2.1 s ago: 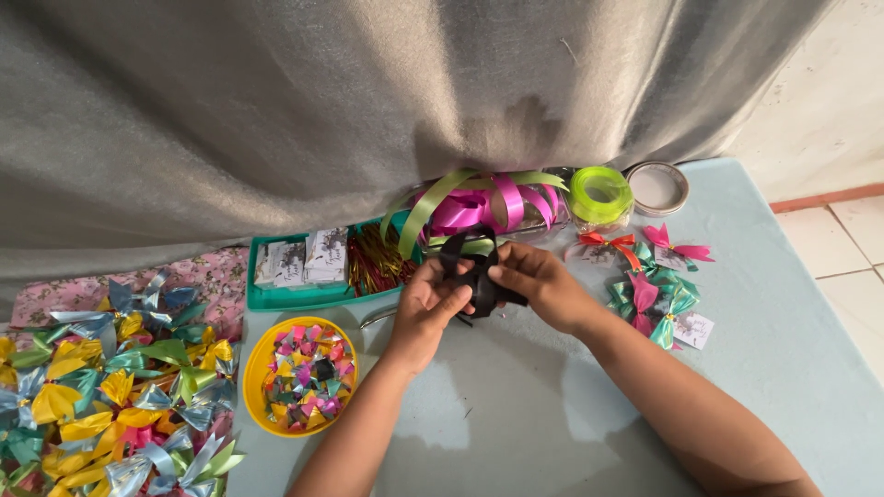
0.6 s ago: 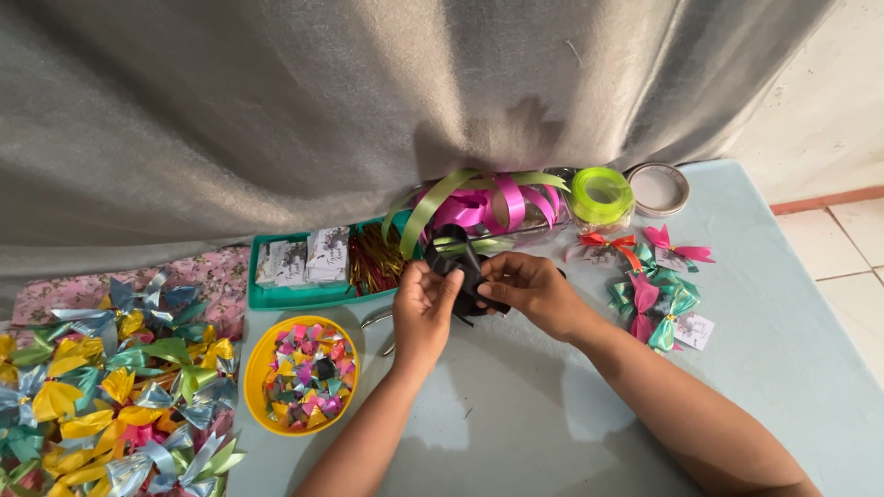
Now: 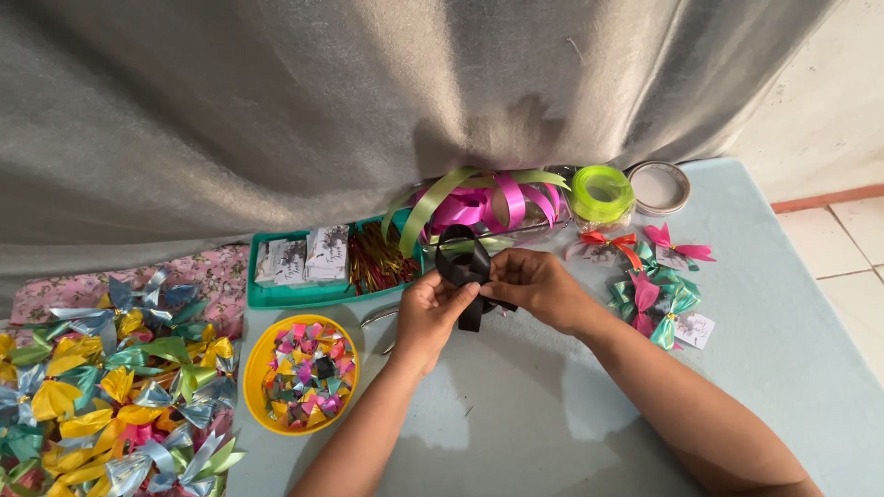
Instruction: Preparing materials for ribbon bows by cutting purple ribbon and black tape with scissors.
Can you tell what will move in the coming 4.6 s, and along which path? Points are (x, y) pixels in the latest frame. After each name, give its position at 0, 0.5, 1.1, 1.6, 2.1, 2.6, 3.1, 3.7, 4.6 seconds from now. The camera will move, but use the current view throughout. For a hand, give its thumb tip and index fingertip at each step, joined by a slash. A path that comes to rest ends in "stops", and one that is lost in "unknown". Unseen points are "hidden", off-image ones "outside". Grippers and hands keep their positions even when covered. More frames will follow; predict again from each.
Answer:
black ribbon strip: (466, 268) (467, 261) (482, 205) (503, 263) (478, 308) (471, 298) (473, 275) (470, 285) (459, 304)
left hand: (477, 284)/(472, 277) (474, 283)/(467, 275) (429, 265)/(424, 242) (385, 268)/(392, 250) (428, 269)/(467, 263) (460, 279)/(458, 281) (468, 281)/(454, 253) (484, 287)/(472, 278) (431, 310)/(435, 301)
right hand: (485, 292)/(485, 280) (491, 273)/(494, 274) (557, 227)/(547, 192) (552, 211)/(555, 223) (512, 242)/(517, 245) (494, 270)/(497, 265) (485, 285)/(480, 271) (490, 279)/(488, 273) (503, 299)/(500, 298)

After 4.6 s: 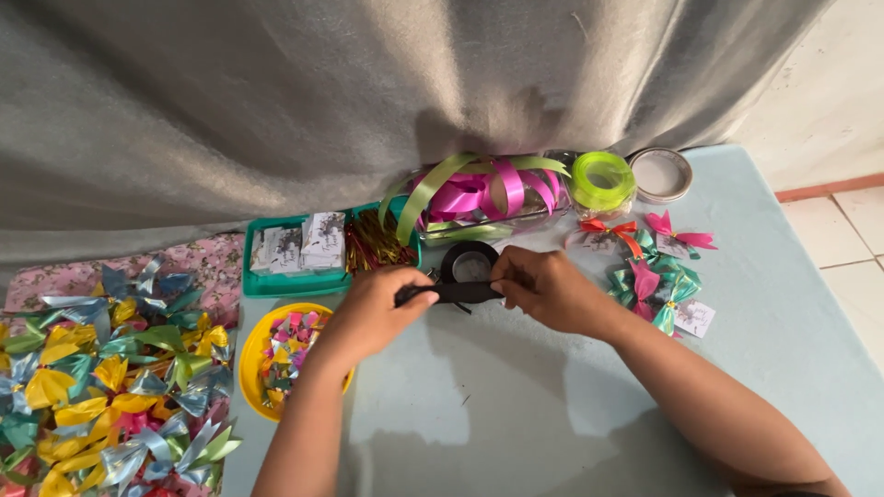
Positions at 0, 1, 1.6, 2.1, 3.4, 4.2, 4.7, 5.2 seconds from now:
black ribbon strip: (456, 293) (434, 319) (437, 337) (421, 331) (408, 327) (433, 336) (440, 350) (448, 350)
black-handled scissors: (531, 275) (531, 275) (531, 275) (529, 279) (519, 339) (520, 321) (532, 297) (542, 286)
left hand: (427, 299)/(432, 290) (478, 323)/(476, 313) (483, 327)/(482, 323) (462, 313)/(460, 306) (451, 308)/(449, 306) (473, 324)/(468, 324) (480, 327)/(476, 328) (480, 333)/(493, 336)
right hand: (501, 288)/(498, 287) (500, 330)/(498, 333) (504, 328)/(502, 331) (546, 284)/(532, 270) (512, 358)/(499, 345) (499, 334)/(507, 304) (507, 324)/(520, 294) (520, 313)/(528, 288)

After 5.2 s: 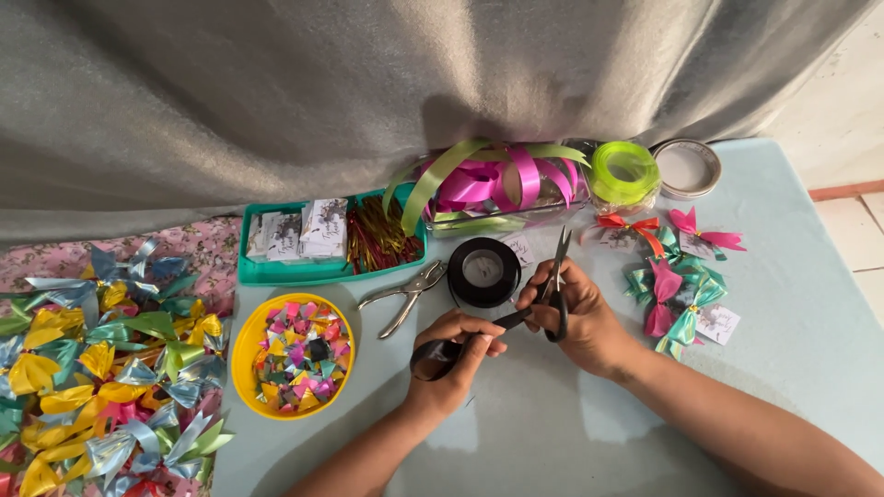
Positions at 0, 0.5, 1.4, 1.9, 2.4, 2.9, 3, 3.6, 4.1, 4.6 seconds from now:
black ribbon strip: (450, 348) (449, 354) (462, 404) (449, 419) (452, 414) (470, 359) (471, 359) (482, 399) (481, 379) (484, 386)
black-handled scissors: (555, 283) (562, 283) (538, 331) (540, 315) (551, 295) (536, 309) (536, 312) (535, 320) (509, 346) (509, 351)
left hand: (486, 332)/(499, 335) (488, 333)/(505, 335) (498, 337)/(506, 338) (500, 344)/(493, 356) (491, 335)/(487, 340) (497, 335)/(489, 344) (500, 336)/(493, 346) (503, 339)/(501, 342) (470, 315)/(469, 315) (478, 319)/(477, 323)
right hand: (530, 311)/(539, 284) (534, 309)/(544, 286) (519, 346)/(520, 329) (521, 333)/(532, 319) (523, 317)/(527, 295) (509, 327)/(519, 308) (510, 330)/(518, 309) (514, 327)/(516, 310) (491, 369)/(506, 339) (491, 378)/(506, 348)

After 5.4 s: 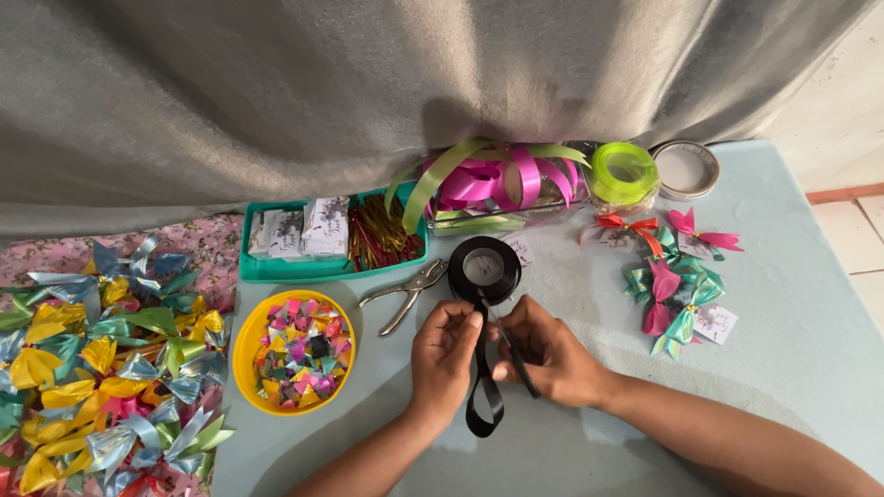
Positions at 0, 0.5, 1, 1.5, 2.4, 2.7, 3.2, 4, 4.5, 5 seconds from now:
black-handled scissors: (510, 345) (531, 316) (528, 313) (509, 331) (503, 342) stops
left hand: (478, 318)/(477, 322) (500, 334)/(498, 339) (500, 333)/(499, 337) (472, 312)/(475, 310) (469, 311)/(474, 315) (466, 312)/(471, 315) (468, 313)/(471, 317) (470, 315)/(473, 320) stops
right hand: (493, 371)/(501, 339) (512, 321)/(527, 295) (510, 322)/(526, 297) (498, 355)/(515, 323) (491, 368)/(507, 348) (492, 367)/(511, 351) (491, 369)/(501, 347) (493, 370)/(497, 347) (495, 369)/(503, 348) (497, 366)/(507, 346)

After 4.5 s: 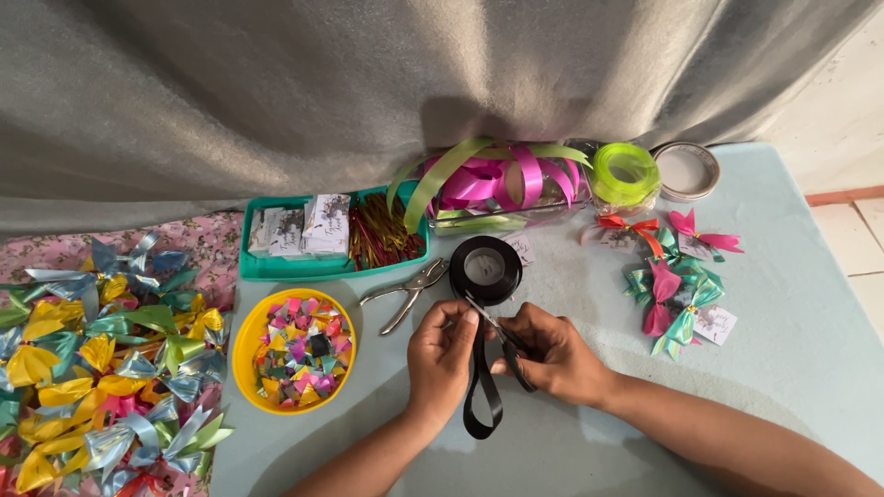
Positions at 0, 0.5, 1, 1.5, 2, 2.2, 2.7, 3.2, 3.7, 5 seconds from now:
black ribbon strip: (481, 378) (481, 379) (482, 380) (485, 374) (484, 378) (485, 378) (483, 380) (483, 379) (478, 380) (338, 402)
black-handled scissors: (506, 341) (506, 339) (506, 338) (506, 339) (506, 339) (507, 339) (508, 339) (512, 337) (511, 336) (352, 353)
left hand: (473, 316)/(474, 318) (475, 316)/(478, 320) (473, 315)/(476, 319) (473, 314)/(474, 318) (473, 315)/(476, 317) (477, 318)/(479, 319) (476, 317)/(480, 318) (478, 318)/(482, 317) (478, 318)/(484, 319) (319, 333)/(323, 336)
right hand: (496, 368)/(504, 347) (498, 365)/(508, 345) (499, 367)/(509, 345) (497, 369)/(509, 347) (498, 369)/(511, 347) (498, 368)/(512, 346) (499, 368)/(509, 345) (502, 370)/(512, 342) (504, 373)/(516, 341) (345, 385)/(366, 359)

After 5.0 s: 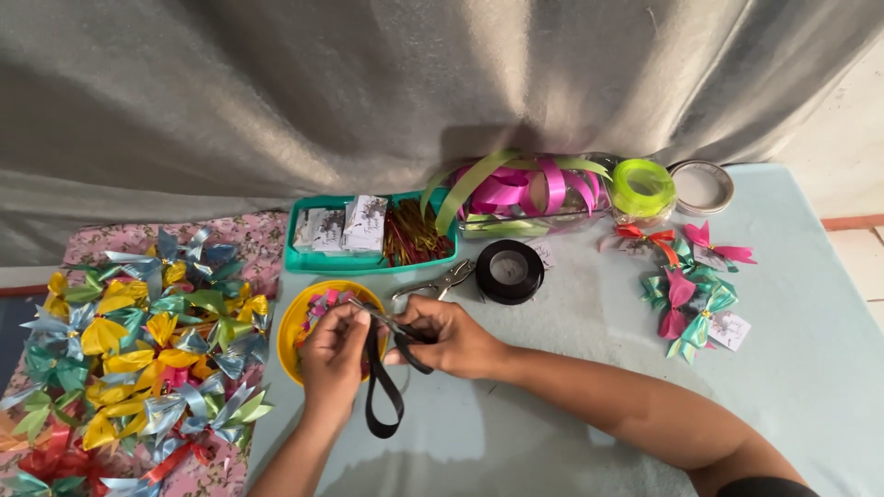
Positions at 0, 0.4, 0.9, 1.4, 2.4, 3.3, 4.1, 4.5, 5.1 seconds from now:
black ribbon strip: (378, 378) (372, 376) (371, 377) (368, 377) (369, 378) (366, 380) (351, 376) stops
left hand: (364, 315)/(368, 319) (355, 316)/(358, 317) (356, 318)/(358, 320) (350, 319)/(352, 317) (355, 321)/(357, 323) (351, 322)/(352, 321) (344, 310)/(349, 312) (355, 315)/(355, 310) (358, 319)/(362, 312)
right hand: (389, 359)/(408, 337) (385, 355)/(395, 338) (383, 353)/(397, 335) (387, 347)/(401, 327) (386, 359)/(396, 339) (390, 352)/(396, 334) (402, 346)/(410, 334) (402, 341)/(412, 333) (396, 340)/(403, 332)

